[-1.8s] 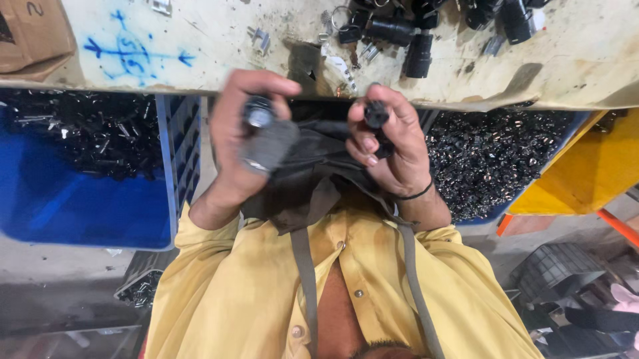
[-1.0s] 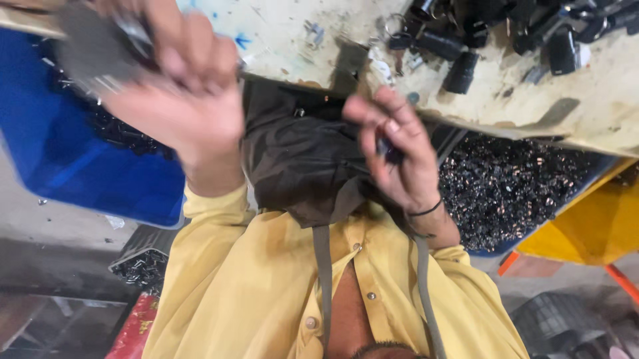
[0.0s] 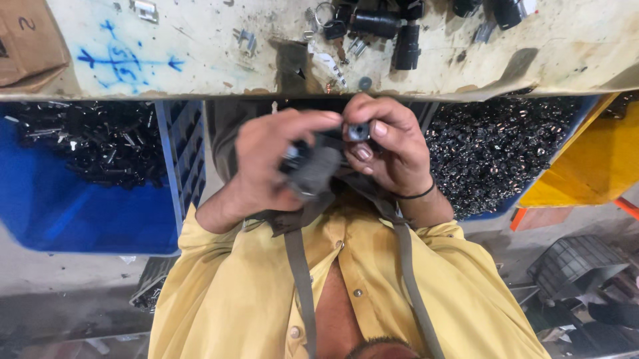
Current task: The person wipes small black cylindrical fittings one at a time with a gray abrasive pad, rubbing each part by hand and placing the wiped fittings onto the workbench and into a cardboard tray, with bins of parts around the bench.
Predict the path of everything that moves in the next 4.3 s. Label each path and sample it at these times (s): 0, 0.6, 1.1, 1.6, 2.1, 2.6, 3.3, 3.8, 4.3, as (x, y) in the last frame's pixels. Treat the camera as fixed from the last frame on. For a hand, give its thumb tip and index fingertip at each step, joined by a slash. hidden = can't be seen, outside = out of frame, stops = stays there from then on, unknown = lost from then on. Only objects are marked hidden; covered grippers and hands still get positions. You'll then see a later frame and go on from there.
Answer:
gray abrasive pad: (316, 171) (328, 170) (334, 189) (66, 129) (236, 147) (340, 190) (151, 128) (326, 176) (340, 188)
black cylindrical fitting: (295, 155) (314, 154) (333, 161) (84, 86) (241, 111) (347, 162) (179, 90) (322, 148) (339, 157)
handful of small black inserts: (359, 133) (362, 137) (351, 152) (370, 95) (378, 105) (356, 160) (354, 113) (366, 153) hidden
left hand: (320, 156)/(316, 121) (335, 164)/(332, 121) (344, 181)/(347, 109) (51, 75)/(119, 67) (251, 123)/(261, 101) (351, 181)/(355, 117) (123, 112)/(185, 57) (342, 158)/(338, 98) (348, 195)/(352, 109)
right hand: (381, 128)/(361, 118) (364, 147)/(371, 137) (336, 162)/(353, 151) (388, 109)/(371, 77) (395, 111)/(381, 87) (368, 164)/(373, 158) (384, 108)/(350, 109) (363, 173)/(383, 147) (343, 159)/(352, 150)

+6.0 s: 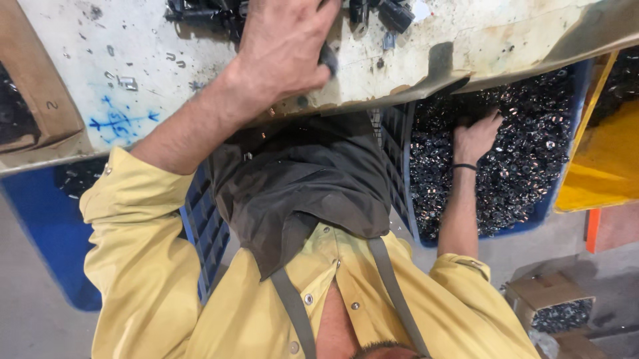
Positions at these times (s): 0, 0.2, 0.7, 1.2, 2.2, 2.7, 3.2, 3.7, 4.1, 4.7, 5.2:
gray abrasive pad: (327, 60) (331, 46) outside (338, 73) (326, 197) (172, 210) (231, 59) (294, 180) (314, 195) (257, 87) (178, 110)
handful of small black inserts: hidden hidden (518, 135) (505, 125) (417, 111) (358, 103) (342, 138) (320, 152) (330, 144) (342, 133) (346, 137)
left hand: (307, 59)/outside (310, 35)/(322, 9) outside (269, 38)/(279, 12) (319, 211)/(332, 124) (171, 208)/(129, 155) (217, 66)/(215, 48) (313, 166)/(288, 113) (309, 204)/(319, 113) (254, 105)/(223, 62) (221, 94)/(170, 70)
right hand: (467, 108)/(503, 92) (478, 101)/(498, 87) (545, 122)/(548, 110) (528, 121)/(521, 110) (334, 179)/(326, 163) (347, 119)/(332, 124) (362, 127)/(335, 123) (333, 152)/(330, 147) (316, 177)/(304, 165) (360, 125)/(331, 111) (366, 128)/(342, 117)

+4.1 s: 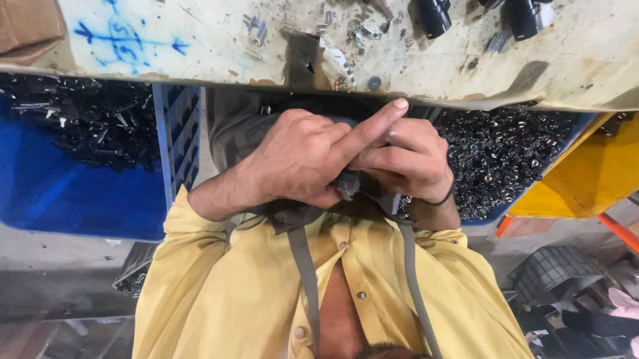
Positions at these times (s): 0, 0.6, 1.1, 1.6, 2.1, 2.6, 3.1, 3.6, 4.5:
gray abrasive pad: (346, 184) (322, 43) (227, 56) (351, 187) (339, 189) (146, 158) outside (330, 144) (346, 194)
handful of small black inserts: (386, 139) (394, 124) (397, 130) (417, 115) (437, 99) (463, 80) (424, 129) (395, 129) hidden
left hand: (330, 186)/(387, 102) (307, 62)/outside (286, 48)/outside (336, 187)/(392, 106) (319, 194)/(371, 114) (158, 160)/(109, 100) outside (352, 139)/(337, 101) (328, 200)/(385, 117)
right hand: (356, 168)/(353, 156) (421, 125)/(387, 92) (424, 128)/(400, 106) (363, 175)/(365, 160) (350, 172)/(356, 164) (408, 113)/(414, 84) (450, 127)/(429, 113) (423, 131)/(407, 109) (355, 174)/(360, 167)

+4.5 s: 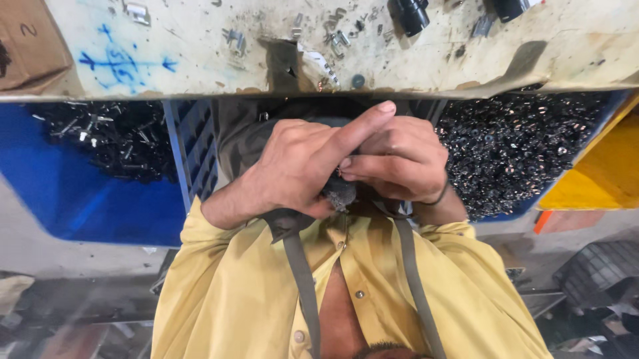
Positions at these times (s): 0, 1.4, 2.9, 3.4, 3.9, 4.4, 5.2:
gray abrasive pad: (339, 193) hidden (375, 169) (358, 188) (234, 154) outside (345, 185)
handful of small black inserts: hidden hidden (426, 144) (417, 141) (406, 139) (394, 118) (421, 107)
left hand: (326, 200)/(369, 114) outside (360, 165)/(361, 143) (348, 184)/(371, 122) (236, 169)/(231, 101) outside (333, 189)/(354, 115)

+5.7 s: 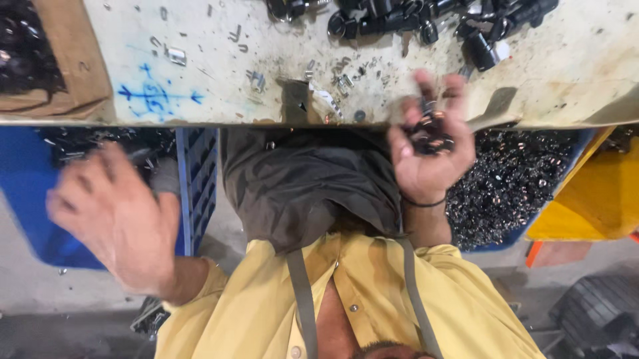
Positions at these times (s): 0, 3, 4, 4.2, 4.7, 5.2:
gray abrasive pad: (166, 177) hidden (308, 15) (261, 44) (325, 155) (45, 84)
handful of small black inserts: (430, 134) hidden (396, 147) (388, 142) (381, 140) (375, 138)
black cylindrical fitting: hidden hidden hidden (266, 1) (306, 133) (81, 56)
left hand: (163, 180)/(124, 121) (317, 100)/(322, 75) (289, 10)/outside (276, 27)/outside (340, 149)/(339, 127) (41, 64)/(72, 14)
right hand: (417, 122)/(412, 113) (297, 145)/(310, 134) (417, 139)/(391, 116) (395, 146)/(395, 122) (354, 146)/(353, 139) (392, 117)/(360, 110)

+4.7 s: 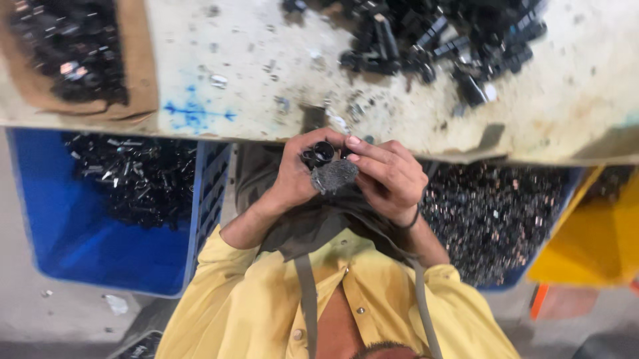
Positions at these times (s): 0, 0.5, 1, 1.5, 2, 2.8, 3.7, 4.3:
gray abrasive pad: (334, 176) (106, 95) (321, 177) (351, 213) (214, 173) (271, 93) (347, 222) (339, 125)
handful of small black inserts: (387, 163) (381, 161) (386, 158) (401, 158) (418, 158) (381, 151) (385, 168) (389, 181)
black cylindrical fitting: (318, 155) (140, 75) (309, 156) (350, 189) hidden hidden hidden hidden
left hand: (349, 170)/(348, 151) (107, 79)/(141, 42) (332, 168)/(321, 137) (356, 212)/(370, 146) (218, 209)/(201, 156) (297, 80)/(290, 56) (335, 220)/(382, 153) (316, 119)/(322, 84)
right hand: (362, 167)/(362, 159) (397, 144)/(369, 135) (406, 153)/(388, 129) (357, 197)/(360, 186) (412, 147)/(400, 134) (400, 156)/(390, 140) (356, 207)/(351, 200) (412, 169)/(375, 166)

